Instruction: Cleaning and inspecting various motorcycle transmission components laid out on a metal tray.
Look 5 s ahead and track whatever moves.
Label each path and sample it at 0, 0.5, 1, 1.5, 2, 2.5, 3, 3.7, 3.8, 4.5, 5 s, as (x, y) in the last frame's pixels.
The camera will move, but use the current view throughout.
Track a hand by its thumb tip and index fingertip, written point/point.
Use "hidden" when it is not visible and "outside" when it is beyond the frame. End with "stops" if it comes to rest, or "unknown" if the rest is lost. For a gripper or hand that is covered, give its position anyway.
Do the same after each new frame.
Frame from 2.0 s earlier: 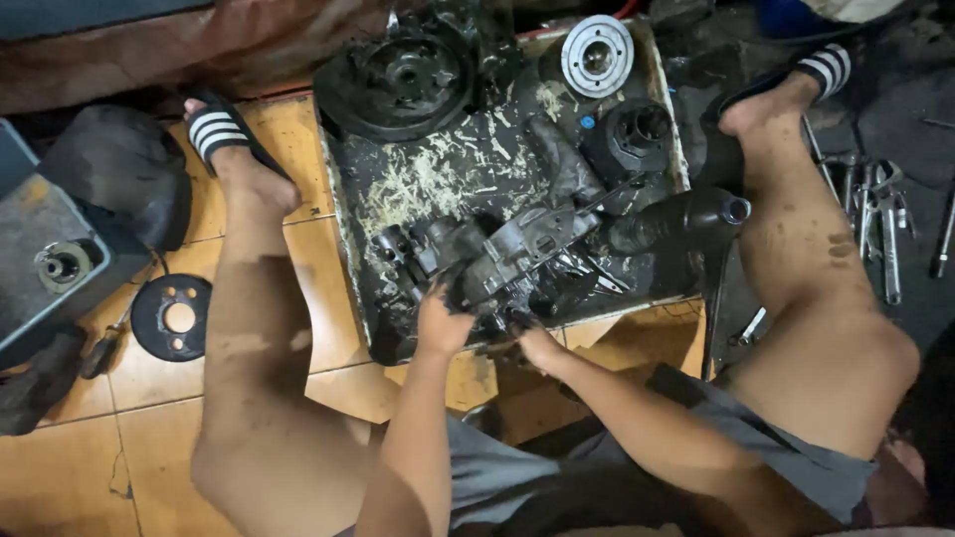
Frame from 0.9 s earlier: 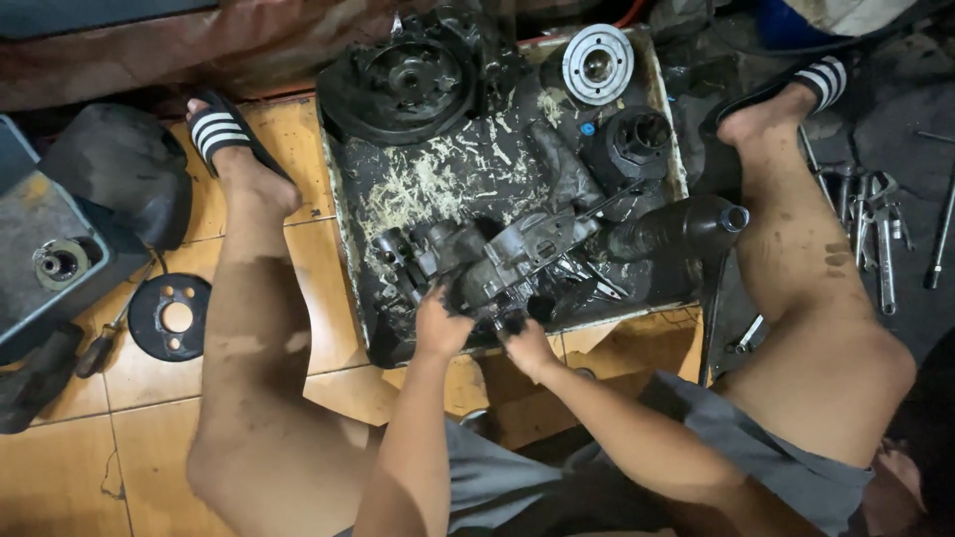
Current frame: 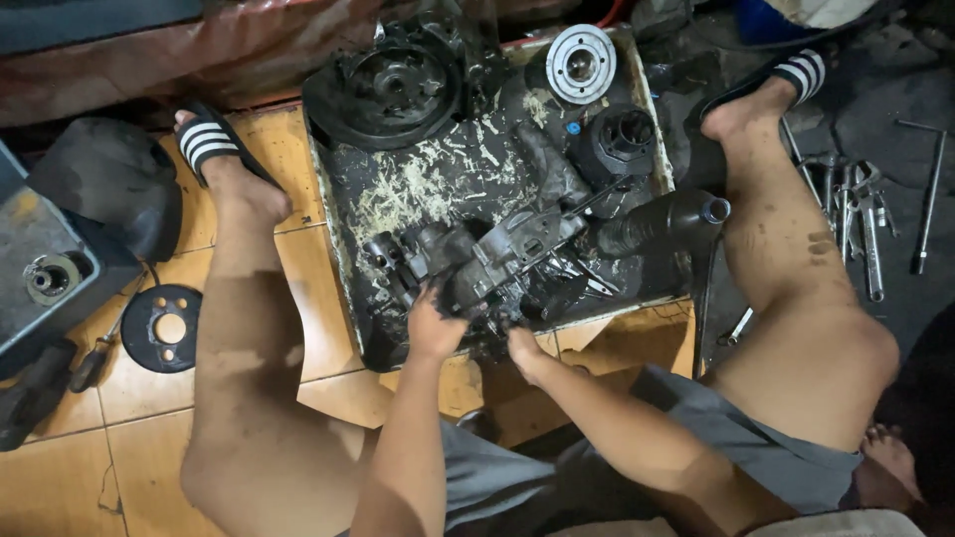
left hand: (475, 307)/(461, 286) (404, 324)/(396, 316) (421, 336)/(424, 334) (414, 333)/(417, 345) (421, 315)/(396, 302) (427, 318)/(399, 302) (425, 318)/(397, 305) (421, 311)/(397, 305) (420, 309)/(397, 305) (421, 320)/(396, 307) (421, 321)/(397, 308)
right hand: (512, 339)/(504, 352) (517, 321)/(511, 319) (504, 347)/(507, 339) (493, 351)/(501, 344) (457, 338)/(522, 313) (509, 306)/(522, 302) (488, 369)/(496, 330) (499, 382)/(468, 341) (500, 375)/(468, 340) (525, 362)/(518, 324) (500, 373)/(472, 334)

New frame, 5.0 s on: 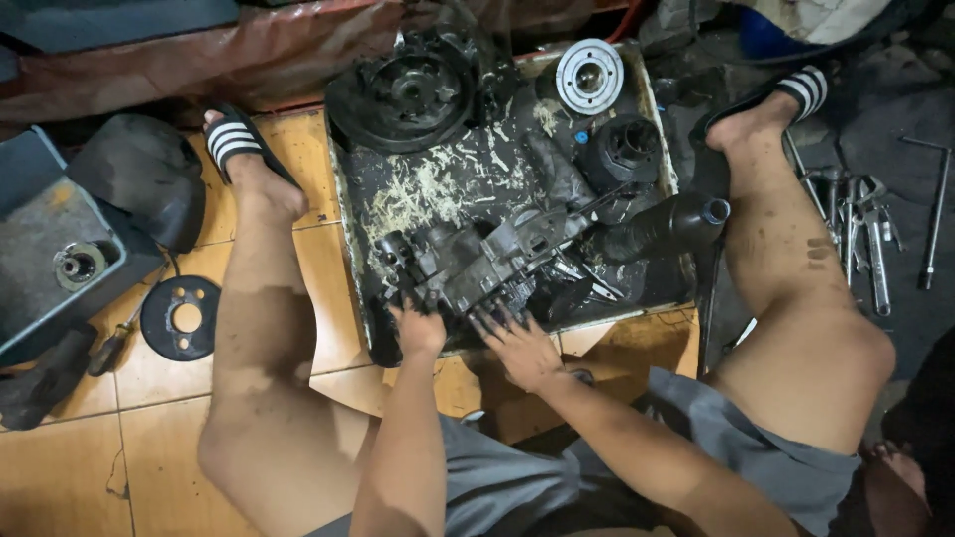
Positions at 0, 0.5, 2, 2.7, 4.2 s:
left hand: (429, 314)/(406, 301) (428, 311)/(406, 300) (428, 314)/(407, 302) (428, 316)/(404, 302) (473, 319)/(446, 291)
right hand: (505, 364)/(478, 325) (499, 368)/(469, 338) (529, 354)/(522, 308) (487, 373)/(473, 354) (504, 302)/(505, 303)

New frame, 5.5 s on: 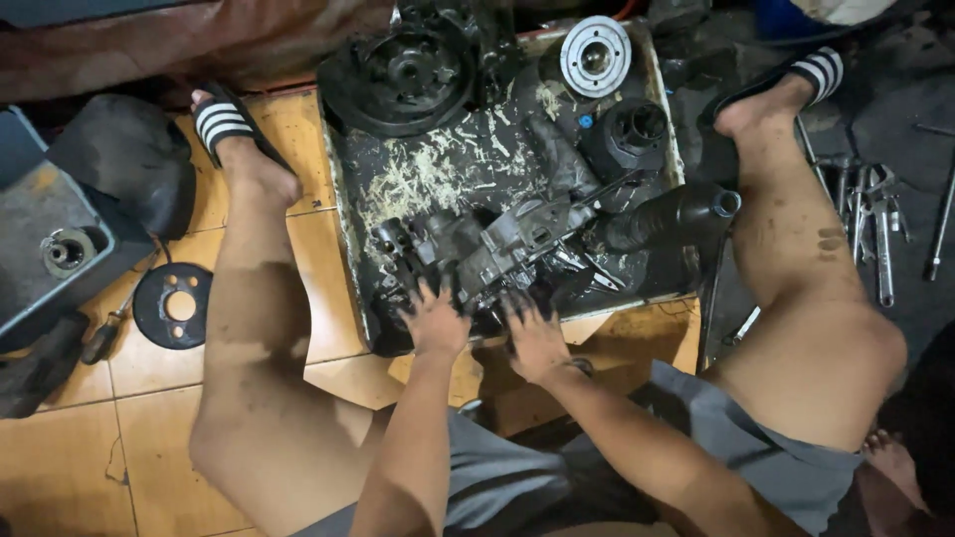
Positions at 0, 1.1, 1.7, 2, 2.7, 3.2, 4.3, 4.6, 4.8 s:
left hand: (467, 312)/(444, 284) (463, 314)/(440, 282) (479, 360)/(477, 331) (467, 348)/(460, 345) (463, 351)/(450, 354) (455, 350)/(446, 357) (456, 349)/(442, 352) (462, 354)/(442, 356) (463, 354)/(443, 361)
right hand: (504, 353)/(502, 301) (526, 343)/(524, 298) (511, 350)/(504, 307) (509, 349)/(496, 310) (523, 339)/(521, 292) (503, 364)/(489, 318) (511, 360)/(492, 313) (519, 342)/(517, 298) (524, 331)/(526, 299)

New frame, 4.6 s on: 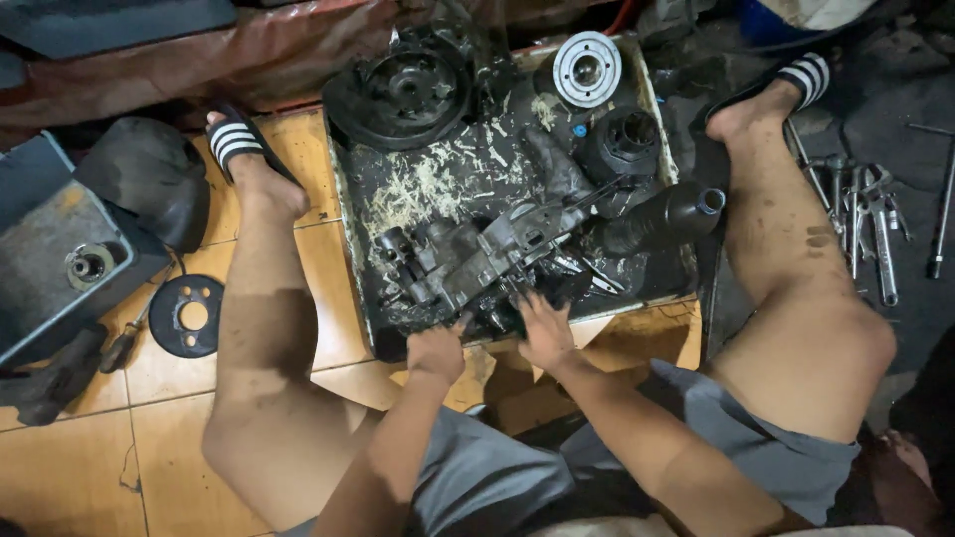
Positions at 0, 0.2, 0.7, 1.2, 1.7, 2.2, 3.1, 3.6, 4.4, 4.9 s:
dark plastic bottle: (662, 219) (662, 219) (662, 219) (680, 208) (617, 288) (605, 297) (594, 322) stops
left hand: (464, 354)/(445, 357) (465, 353)/(446, 361) (471, 337)/(479, 325) (470, 336)/(474, 332) (487, 366)/(471, 355) (491, 349)/(491, 359) stops
right hand: (521, 343)/(518, 299) (526, 333)/(528, 301) (683, 271)/(675, 269) (640, 230)/(708, 211) (642, 316)/(613, 262) (611, 328)/(596, 278) (605, 346)/(587, 296) (600, 352)/(593, 298) (598, 348)/(591, 298) (598, 345)/(585, 300)

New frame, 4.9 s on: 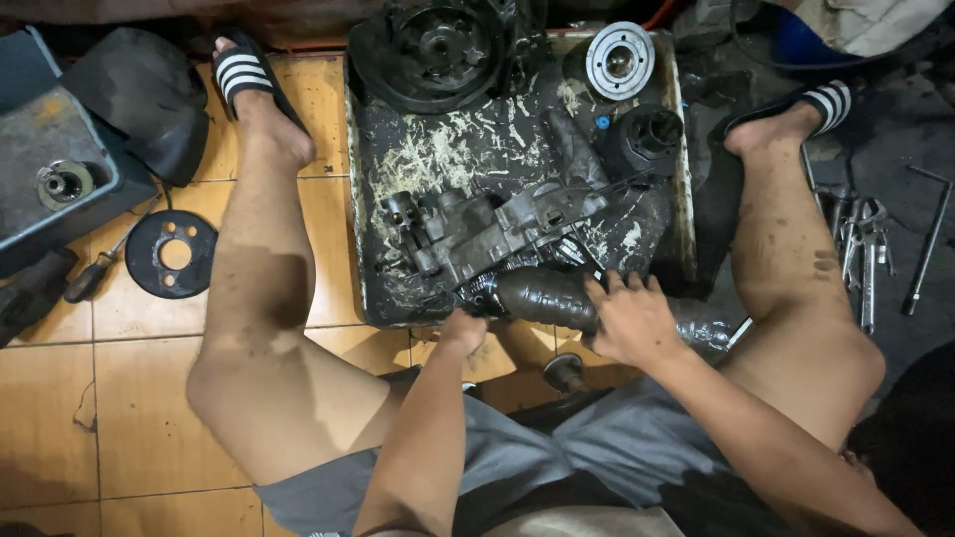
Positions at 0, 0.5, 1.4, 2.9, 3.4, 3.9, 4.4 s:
dark plastic bottle: (606, 307) (612, 305) (614, 301) (682, 211) (670, 221) (669, 220) (665, 214)
oily transmission gear shaft: (479, 286) (479, 286) (479, 286) (484, 288) (489, 290) (489, 286) (496, 277)
right hand: (597, 331)/(589, 287) (605, 329)/(591, 283) (612, 324)/(589, 281) (690, 214)/(655, 223) (652, 239)/(667, 233) (633, 271)/(657, 243) (544, 338)/(546, 315)

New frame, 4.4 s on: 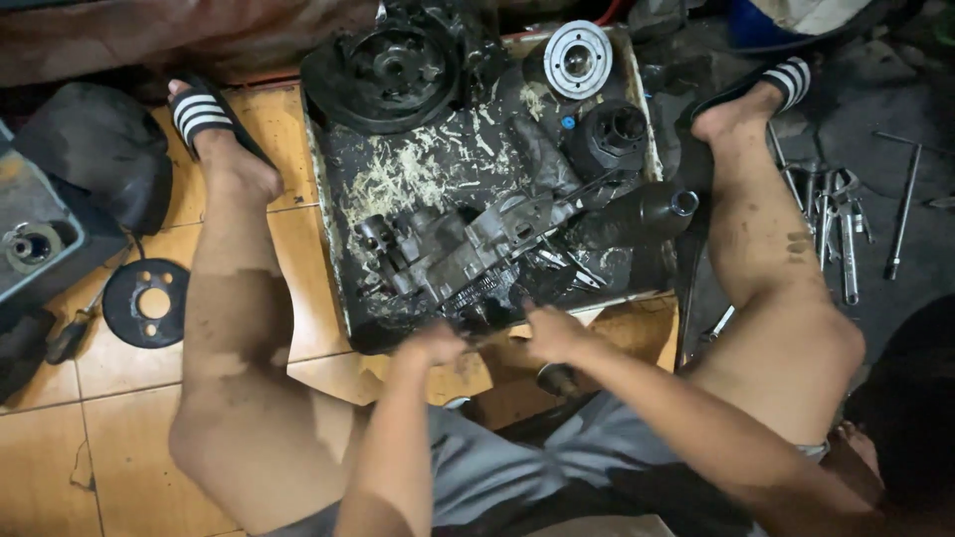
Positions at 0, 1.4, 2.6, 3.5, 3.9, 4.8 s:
left hand: (462, 356)/(455, 359) (470, 283)/(461, 253) (471, 274)/(456, 243) (469, 275)/(456, 246) (462, 283)/(454, 252) (391, 300)/(388, 305)
right hand: (529, 352)/(530, 327) (483, 382)/(457, 333) (498, 335)/(489, 305) (511, 337)/(503, 310) (526, 337)/(522, 316) (552, 262)/(548, 257)

